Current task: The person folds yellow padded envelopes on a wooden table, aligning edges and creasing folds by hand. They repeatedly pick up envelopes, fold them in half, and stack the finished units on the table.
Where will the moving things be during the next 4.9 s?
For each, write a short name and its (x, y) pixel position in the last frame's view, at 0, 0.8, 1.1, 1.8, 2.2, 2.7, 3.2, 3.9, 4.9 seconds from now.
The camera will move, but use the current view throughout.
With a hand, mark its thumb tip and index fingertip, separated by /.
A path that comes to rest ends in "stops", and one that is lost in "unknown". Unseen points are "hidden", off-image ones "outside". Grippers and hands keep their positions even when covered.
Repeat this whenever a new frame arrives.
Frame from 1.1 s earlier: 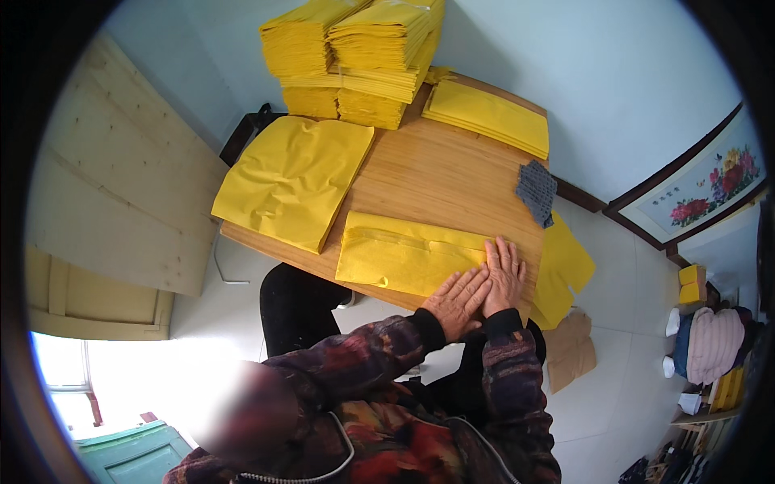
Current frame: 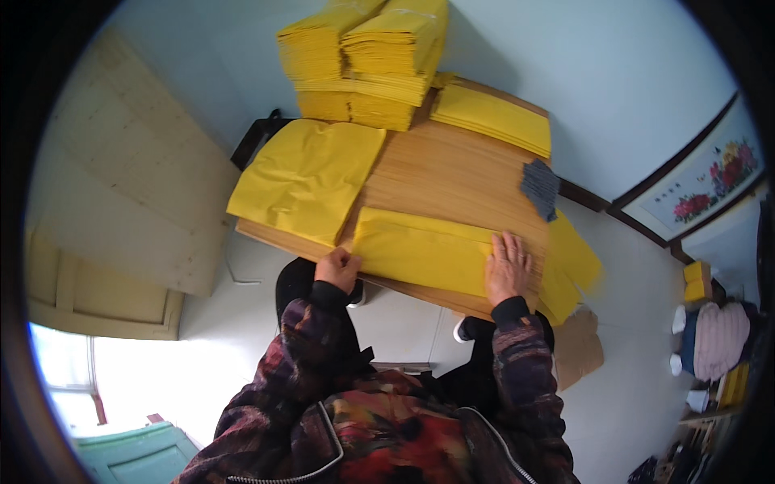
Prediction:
folded yellow paper envelope bundle: (431, 254) (438, 257) (438, 257) (438, 257) (438, 257) (438, 257) (438, 257) (449, 274) (431, 297)
left hand: (359, 259)/(352, 267) (409, 260)/(407, 226) (400, 262)/(401, 230) (403, 259)/(387, 222) (401, 262)/(385, 224) (407, 260)/(390, 224) (406, 262)/(390, 225) (366, 273)/(355, 254) (353, 288)/(354, 284)
right hand: (489, 259)/(495, 236) (481, 262)/(491, 239) (386, 253)/(401, 225) (462, 257)/(486, 230) (462, 256)/(483, 229) (428, 262)/(439, 234) (512, 279)/(530, 262) (522, 310)/(537, 303) (509, 324)/(514, 326)

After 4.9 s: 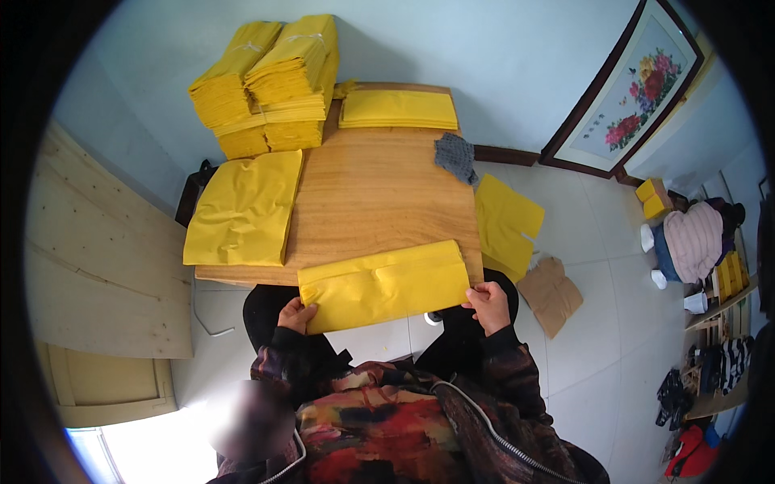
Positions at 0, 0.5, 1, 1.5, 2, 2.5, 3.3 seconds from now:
folded yellow paper envelope bundle: (385, 287) (384, 291) (378, 288) (339, 199) (381, 182) (381, 181) (378, 239)
left hand: (313, 302)/(314, 298) (314, 299)/(316, 292) (316, 318)/(329, 306) (337, 236)/(335, 220) (367, 208)/(367, 194) (366, 208)/(363, 194) (408, 279)/(415, 287)
right hand: (467, 289)/(472, 289) (440, 279)/(445, 254) (396, 285)/(392, 256) (387, 237)/(388, 217) (394, 220)/(397, 204) (390, 218)/(391, 203) (415, 205)/(415, 192)

